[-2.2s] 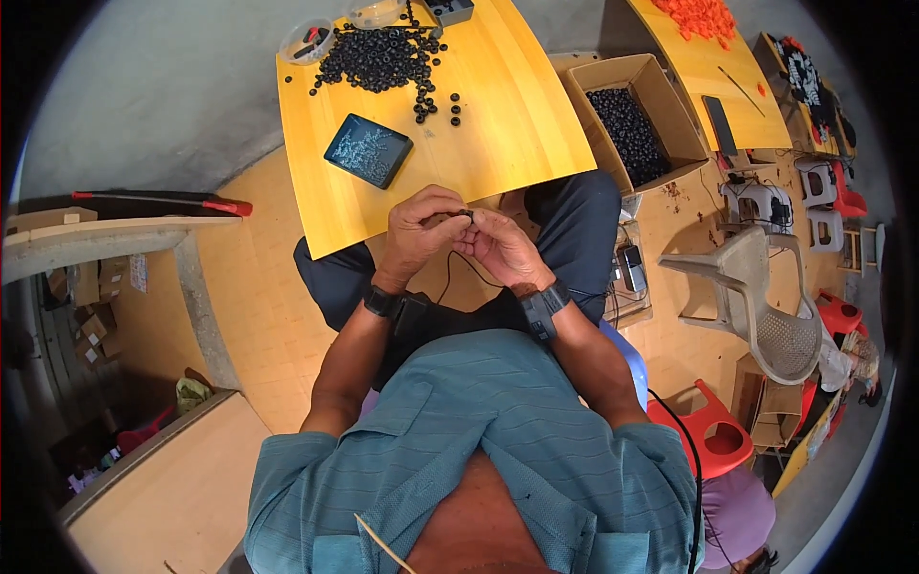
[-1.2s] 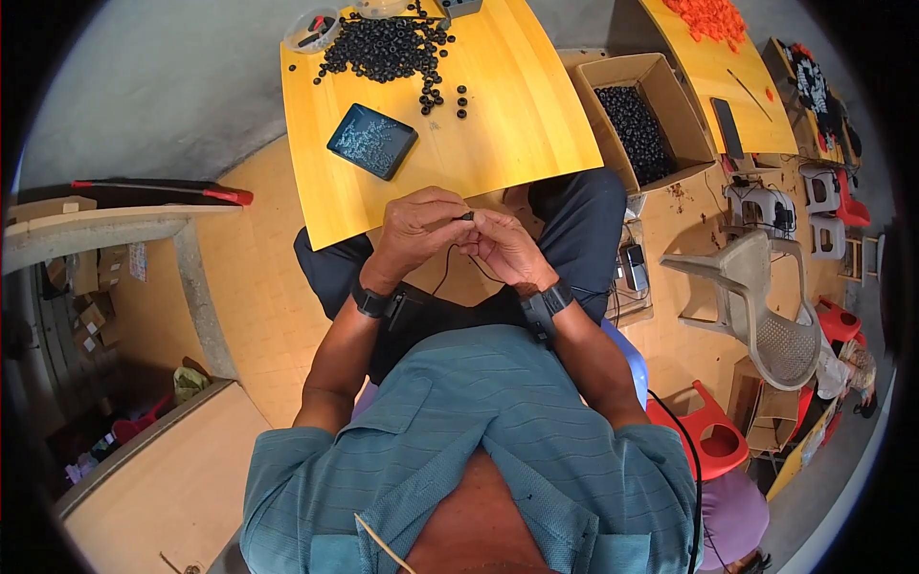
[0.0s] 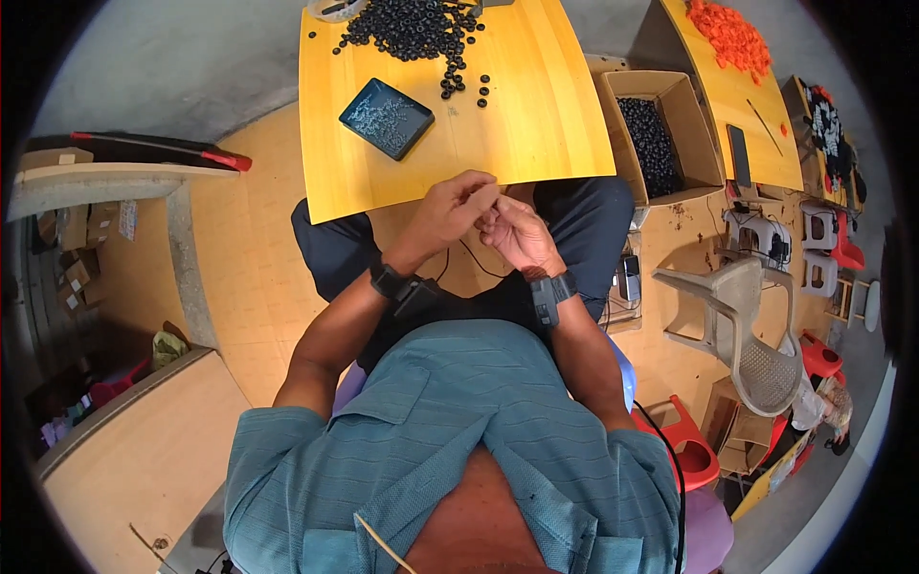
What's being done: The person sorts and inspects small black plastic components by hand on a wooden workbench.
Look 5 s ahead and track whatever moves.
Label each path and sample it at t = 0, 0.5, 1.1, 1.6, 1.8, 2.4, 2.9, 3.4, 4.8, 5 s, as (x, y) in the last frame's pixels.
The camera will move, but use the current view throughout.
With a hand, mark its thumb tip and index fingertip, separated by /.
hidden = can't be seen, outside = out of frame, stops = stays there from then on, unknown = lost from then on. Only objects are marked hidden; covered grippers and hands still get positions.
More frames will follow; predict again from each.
small black plastic wheel: hidden hidden hidden (485, 188) (484, 192) (480, 200) (480, 198) hidden (528, 164) (541, 164)
left hand: (488, 190)/(493, 190) (492, 195)/(496, 199) (482, 183)/(490, 192) (485, 195)/(490, 177) (486, 199)/(491, 185) (480, 207)/(490, 194) (482, 203)/(487, 192) (480, 200)/(485, 190) (458, 190)/(454, 206) (463, 198)/(458, 214)
right hand: (504, 203)/(486, 204) (480, 216)/(468, 213) (472, 205)/(460, 202) (502, 181)/(477, 180) (502, 187)/(480, 191) (494, 193)/(476, 201) (495, 194)/(486, 205) (488, 197)/(482, 206) (542, 164)/(514, 157) (555, 163)/(528, 157)

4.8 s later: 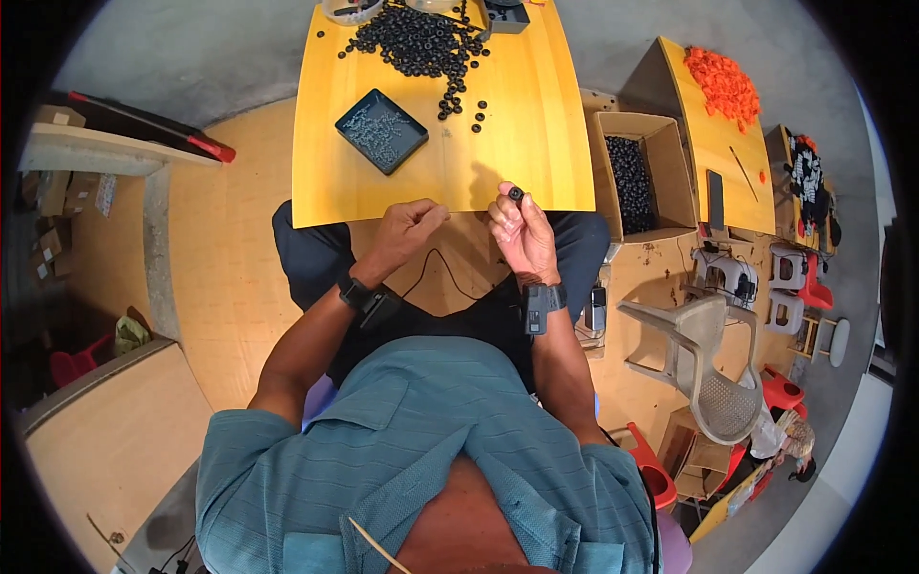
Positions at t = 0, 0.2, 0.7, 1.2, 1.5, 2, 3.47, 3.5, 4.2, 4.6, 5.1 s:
small black plastic wheel: (515, 194) (528, 195) (638, 167) hidden hidden hidden hidden hidden hidden hidden hidden
small black plastic wheel: (320, 33) (320, 33) (320, 33) (320, 33) (320, 33) hidden (451, 218) (453, 217) (544, 204) (537, 207) (479, 191)
left hand: (443, 211)/(438, 225) (447, 219)/(439, 234) (438, 221)/(436, 229) (342, 77)/(344, 80) (315, 48)/(311, 38) (328, 55)/(334, 51) (458, 227)/(459, 215) (459, 225)/(459, 213) (443, 81)/(441, 83) (445, 87)/(439, 87) (459, 198)/(459, 193)
right hand: (529, 195)/(503, 185) (542, 195)/(517, 187) (637, 170)/(633, 160) (606, 186)/(597, 177) (563, 203)/(554, 194) (568, 203)/(557, 194) (467, 216)/(457, 217) (469, 215)/(459, 217) (549, 211)/(538, 213) (541, 212)/(530, 213) (491, 195)/(484, 189)

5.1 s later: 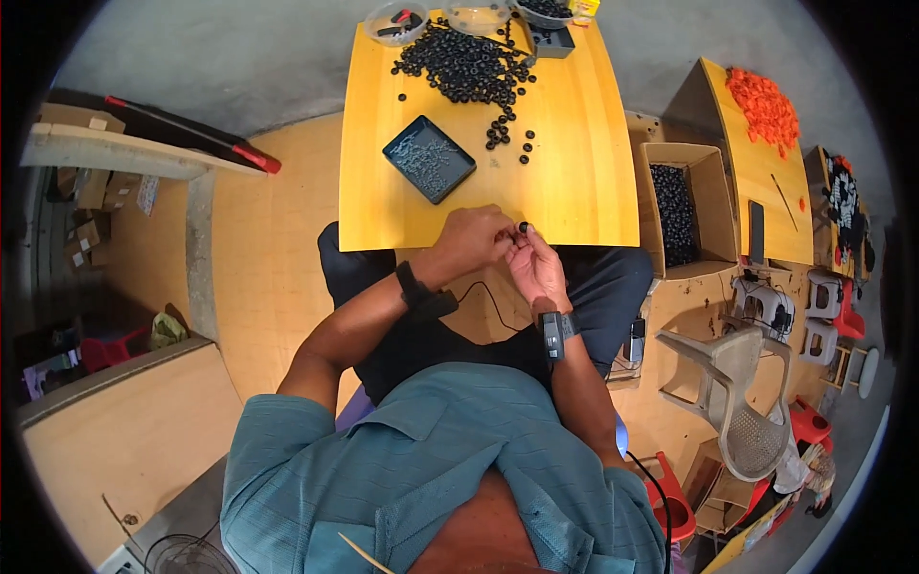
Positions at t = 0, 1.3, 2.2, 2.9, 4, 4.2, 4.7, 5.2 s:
small black plastic wheel: (524, 227) (516, 242) (516, 254) (536, 242) (520, 248) (514, 251) stops
left hand: (504, 231)/(504, 226) (506, 236)/(507, 231) (510, 259)/(521, 246) (507, 275)/(505, 263) (500, 252)/(501, 242) (498, 254)/(497, 246) (500, 263)/(503, 251) (497, 256)/(500, 250)
right hand: (535, 228)/(529, 222) (528, 243)/(515, 243) (528, 256)/(518, 256) (544, 249)/(529, 245) (536, 252)/(517, 244) (528, 255)/(511, 250) stops

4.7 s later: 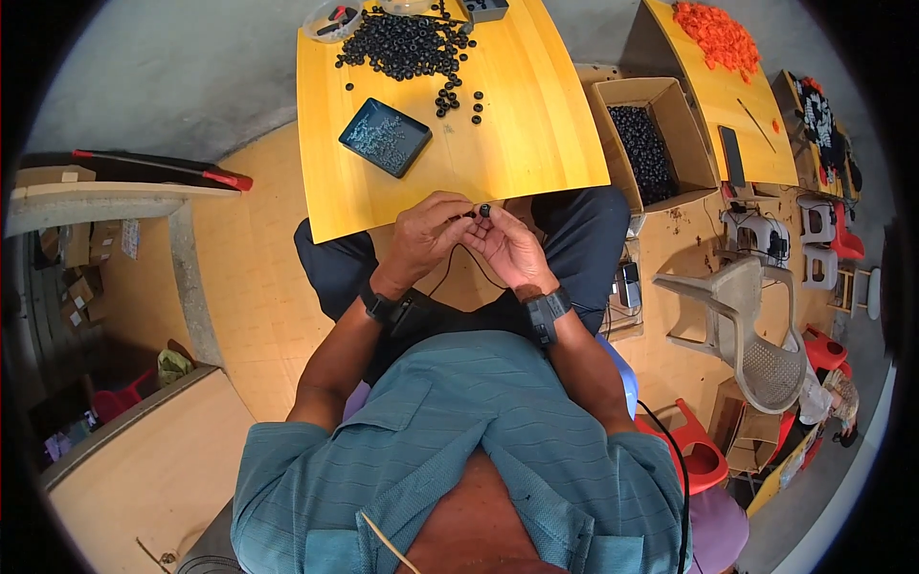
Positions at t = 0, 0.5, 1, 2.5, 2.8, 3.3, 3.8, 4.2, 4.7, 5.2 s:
small black plastic wheel: (484, 210) (480, 213) (478, 216) hidden (467, 232) hidden hidden hidden hidden hidden
left hand: (469, 220)/(469, 208) (463, 211)/(464, 205) (469, 213)/(470, 207) (472, 234)/(475, 222) (474, 240)/(471, 229) (484, 202)/(476, 211) (484, 205)/(482, 212) (484, 219)/(485, 208) (457, 237)/(458, 234) (372, 146)/(374, 147)
right hand: (499, 210)/(479, 208) (495, 213)/(475, 210) (490, 216)/(472, 213) (475, 228)/(459, 225) (476, 232)/(464, 235) (478, 216)/(467, 216) (482, 218)/(469, 213) (487, 214)/(474, 213) (645, 136)/(637, 128) (615, 158)/(603, 149)

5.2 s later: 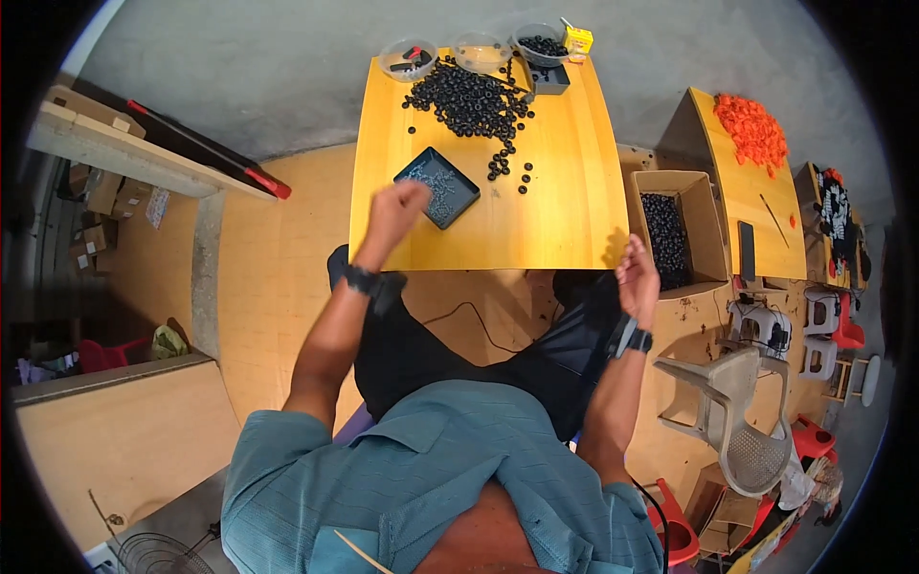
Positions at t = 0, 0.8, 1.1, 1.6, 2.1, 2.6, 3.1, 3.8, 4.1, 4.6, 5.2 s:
small black plastic wheel: (411, 129) (471, 213) (501, 259) (505, 273) (511, 280) (515, 273) (592, 258) (595, 257) (591, 259) (582, 261) (496, 257)
left hand: (422, 194)/(424, 194) (460, 193)/(460, 184) (498, 265)/(499, 251) (502, 279)/(505, 267) (504, 289)/(519, 270) (504, 280)/(509, 268) (485, 137)/(485, 135) (439, 142)/(439, 145) (441, 187)/(446, 181) (446, 190)/(450, 189) (481, 244)/(485, 238)
right hand: (639, 245)/(630, 235) (521, 262)/(505, 258) (514, 262)/(501, 264) (512, 277)/(502, 271) (514, 283)/(502, 273) (525, 274)/(515, 268) (597, 263)/(589, 262) (599, 262)/(590, 261) (597, 262)/(588, 261) (586, 263)/(577, 262) (507, 256)/(491, 259)

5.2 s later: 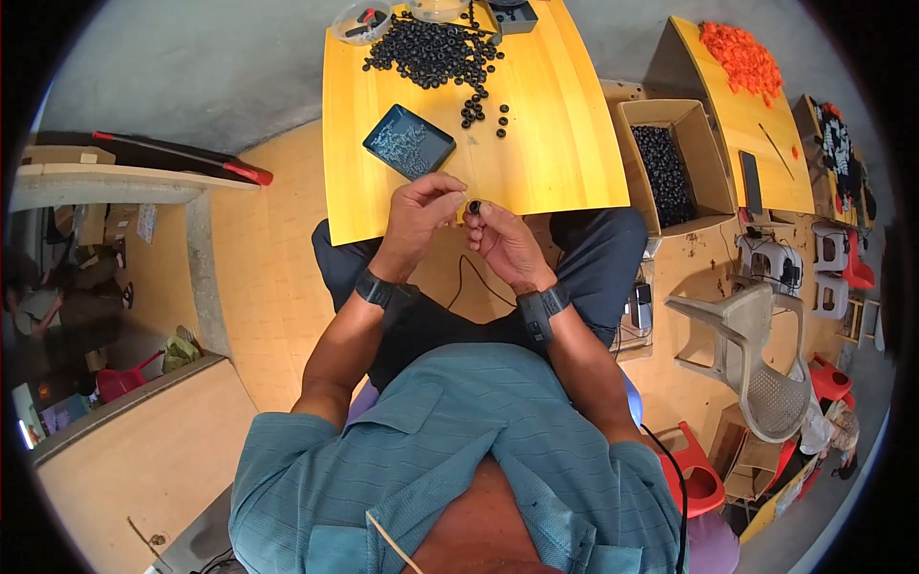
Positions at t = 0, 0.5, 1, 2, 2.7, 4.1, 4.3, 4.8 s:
small black plastic wheel: (475, 207) (488, 217) (494, 223) (492, 220) (492, 226) (487, 224) (484, 227) (479, 237)
tiny metal pin: (465, 197) (483, 213) (486, 215) (492, 220) (492, 226) hidden hidden hidden
left hand: (459, 195)/(462, 188) (479, 215)/(481, 213) (487, 228)/(488, 223) (477, 229)/(483, 217) (478, 231)/(478, 219) (484, 231)/(484, 222) (482, 234)/(483, 225) (484, 242)/(482, 236)
right hand: (490, 204)/(474, 210) (502, 216)/(488, 224) (505, 220)/(492, 226) (506, 222)/(491, 222) (506, 225)/(490, 224) (498, 224)/(479, 222) (495, 227)/(478, 226) (491, 233)/(476, 238)

